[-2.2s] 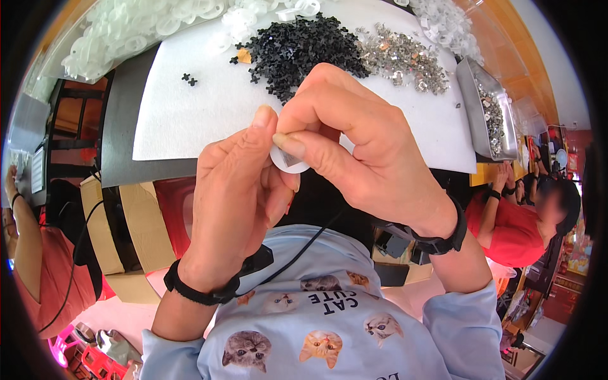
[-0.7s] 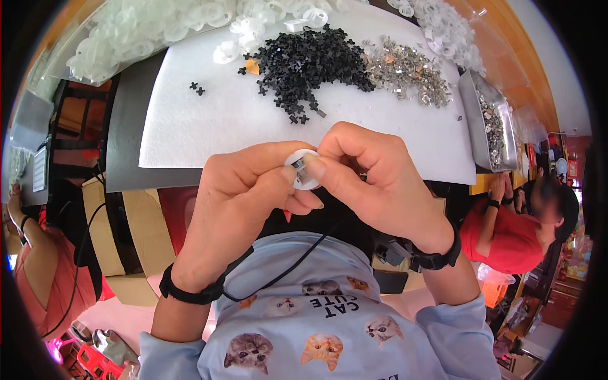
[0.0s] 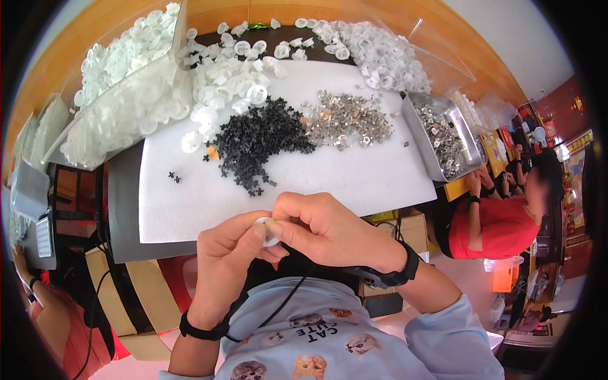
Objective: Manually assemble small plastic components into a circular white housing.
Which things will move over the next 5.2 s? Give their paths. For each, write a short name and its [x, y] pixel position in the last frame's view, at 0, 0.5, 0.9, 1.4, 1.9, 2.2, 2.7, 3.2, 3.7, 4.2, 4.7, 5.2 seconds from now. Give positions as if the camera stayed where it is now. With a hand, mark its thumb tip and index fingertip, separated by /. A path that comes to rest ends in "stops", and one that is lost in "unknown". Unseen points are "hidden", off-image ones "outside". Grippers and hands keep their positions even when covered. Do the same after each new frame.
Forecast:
round white plastic housing: [267, 232] [412, 19] hidden hidden hidden hidden hidden hidden hidden hidden hidden hidden
round white plastic housing: [257, 94] [257, 94] [257, 94] [260, 107] [288, 218] [299, 209] [296, 204] [293, 204] stops
small silver metal clip: hidden hidden hidden hidden hidden hidden [340, 147] [345, 155] [345, 155] [357, 154] [350, 155] [350, 155]
left hand: [262, 224]/[277, 218] [265, 207]/[272, 191] [264, 209]/[276, 195] [247, 210]/[264, 198] [270, 211]/[287, 195] [285, 204]/[296, 191] [278, 196]/[295, 191] [277, 196]/[294, 192] unknown
right hand: [275, 226]/[289, 233] [416, 41]/[414, 49] [279, 87]/[283, 86] [274, 106]/[287, 112] [318, 208]/[326, 209] [375, 148]/[372, 145] [357, 144]/[351, 141] [370, 156]/[365, 147] [369, 155]/[360, 147] [372, 157]/[364, 151] [370, 145]/[363, 139] [363, 149]/[361, 145]

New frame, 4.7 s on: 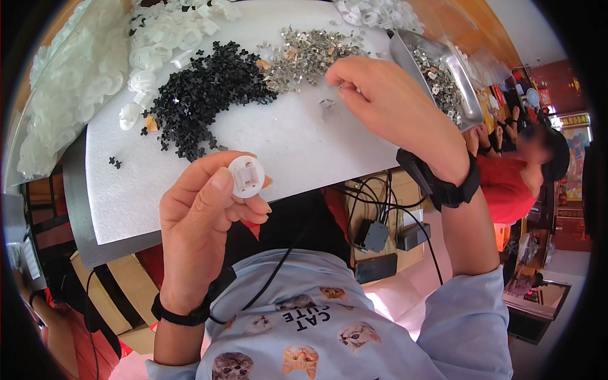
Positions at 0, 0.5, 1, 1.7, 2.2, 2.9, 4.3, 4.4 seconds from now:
round white plastic housing: [245, 177] [246, 176] [247, 175] hidden hidden [217, 189] stops
small silver metal clip: hidden hidden hidden hidden [346, 107] [299, 145] [221, 191] [220, 191]
right hand: [352, 90]/[342, 83] [343, 95]/[341, 91] [337, 100]/[345, 96] [352, 90]/[352, 88] [358, 106]/[350, 100] [315, 133]/[324, 127] [246, 188]/[238, 183] [248, 188]/[231, 183]

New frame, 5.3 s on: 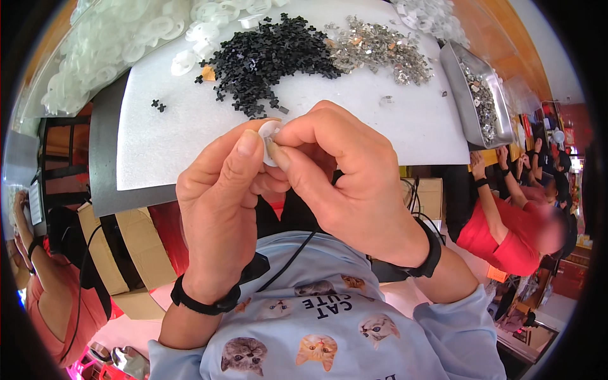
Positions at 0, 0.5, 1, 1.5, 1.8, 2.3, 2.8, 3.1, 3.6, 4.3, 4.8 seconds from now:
round white plastic housing: [271, 143] [264, 146] [259, 150] [255, 153] [256, 156] [258, 157] [229, 148] [212, 143] [205, 141] [244, 154] [271, 168]
small silver metal clip: [270, 143] [264, 148] [258, 154] hidden hidden hidden hidden [213, 144] [206, 141] [244, 155] [270, 169]
black plastic cross piece: hidden hidden hidden hidden hidden hidden hidden hidden [277, 104] [301, 96] [292, 134]
left hand: [245, 136]/[270, 121] [242, 141]/[259, 121] [238, 146]/[253, 124] [239, 150]/[251, 129] [236, 153]/[251, 131] [240, 155]/[253, 138] unknown
right hand: [288, 150]/[286, 147] [278, 154]/[278, 152] [268, 159]/[266, 155] [267, 163]/[267, 167] [263, 164]/[263, 167] [282, 155]/[280, 160] [313, 112]/[299, 105] [311, 114]/[303, 106] [300, 106]/[297, 99] [305, 90]/[309, 101] [304, 124]/[306, 134]

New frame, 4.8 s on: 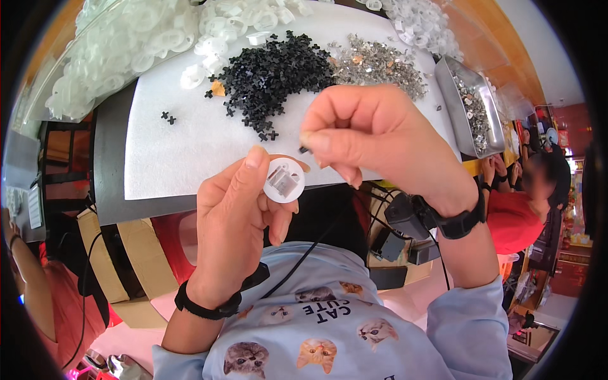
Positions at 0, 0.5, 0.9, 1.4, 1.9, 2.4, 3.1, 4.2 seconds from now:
round white plastic housing: [283, 180] [283, 191] [282, 202] [277, 198] [279, 184] [280, 180] [288, 191] [303, 187]
small silver metal clip: [282, 180] [282, 193] [282, 206] [277, 203] [281, 187] hidden hidden hidden
black plastic cross piece: [304, 149] [273, 179] [273, 180] [273, 181] [273, 182] [274, 179] [282, 187] [298, 183]
left hand: [249, 149]/[298, 169] [246, 149]/[288, 194] [245, 154]/[288, 196] [244, 156]/[284, 196] [245, 155]/[286, 168] [263, 178]/[287, 161] [274, 197]/[287, 178] [286, 187]/[303, 172]
right hand: [315, 140]/[316, 149] [290, 173]/[297, 170] [284, 187]/[290, 180] [275, 188]/[294, 174] [288, 182]/[312, 193] [288, 181]/[305, 187] [296, 192]/[320, 199] [316, 188]/[335, 187]

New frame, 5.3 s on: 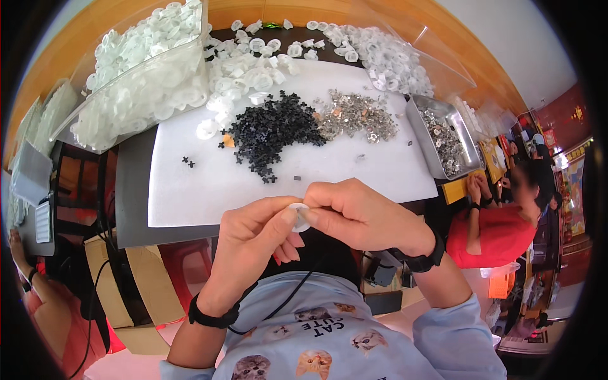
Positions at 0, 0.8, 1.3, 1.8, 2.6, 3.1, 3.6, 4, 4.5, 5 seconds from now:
round white plastic housing: [258, 98] [258, 98] [256, 99] [250, 176] [298, 195] [301, 197] [294, 198] [288, 199] [292, 201] [293, 202]
small silver metal clip: [360, 158] [360, 158] [360, 158] [360, 158] [360, 158] [360, 158] [357, 164] [358, 166] [362, 174] [364, 169]
left hand: [291, 213]/[303, 204] [273, 205]/[282, 194] [278, 212]/[291, 205] [221, 166]/[262, 167] [279, 188]/[297, 179] [286, 190]/[300, 181] [279, 191]/[295, 185] [272, 192]/[289, 186] stops
right hand: [308, 215]/[319, 220] [392, 44]/[396, 56] [264, 96]/[266, 94] [282, 184]/[275, 172] [310, 179]/[315, 190] [380, 149]/[371, 141] [375, 169]/[368, 163] [372, 171]/[367, 164] [371, 175]/[378, 171] [371, 173]/[378, 170]

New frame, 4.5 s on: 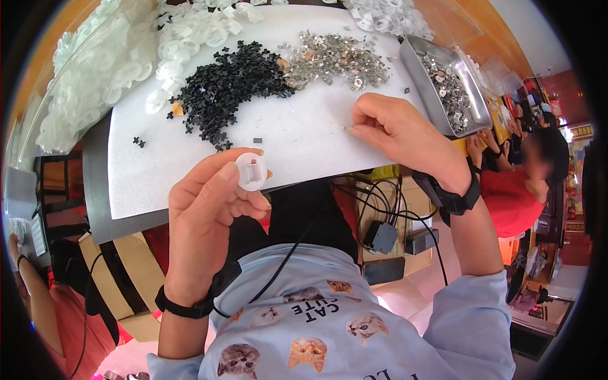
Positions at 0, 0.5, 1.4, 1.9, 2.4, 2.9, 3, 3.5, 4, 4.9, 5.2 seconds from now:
round white plastic housing: [250, 171] [252, 171] [242, 175] [242, 178] [248, 178] [239, 180] [235, 178] [234, 178] [221, 184] [178, 178] [187, 178]
small silver metal clip: [346, 128] [349, 122] [247, 174] [244, 178] [249, 176] [238, 176] [237, 175] hidden hidden [181, 179] [189, 179]
black plastic cross piece: hidden hidden hidden hidden hidden hidden hidden hidden hidden [235, 122] [250, 123]
left hand: [222, 166]/[251, 152] [225, 166]/[254, 153] [219, 166]/[250, 159] [215, 163]/[249, 156] [224, 173]/[246, 149] [219, 179]/[235, 148] [214, 177]/[234, 147] [223, 186]/[230, 154] [213, 189]/[220, 160] [157, 175]/[184, 153] [164, 174]/[191, 154]
right hand: [359, 130]/[368, 125] [359, 127]/[368, 123] [271, 179]/[270, 172] [279, 190]/[259, 179] [269, 184]/[266, 180] [256, 183]/[251, 180] [256, 182]/[253, 180] [250, 181]/[250, 184] [237, 187]/[238, 190] [258, 121]/[247, 119] [274, 116]/[265, 111]

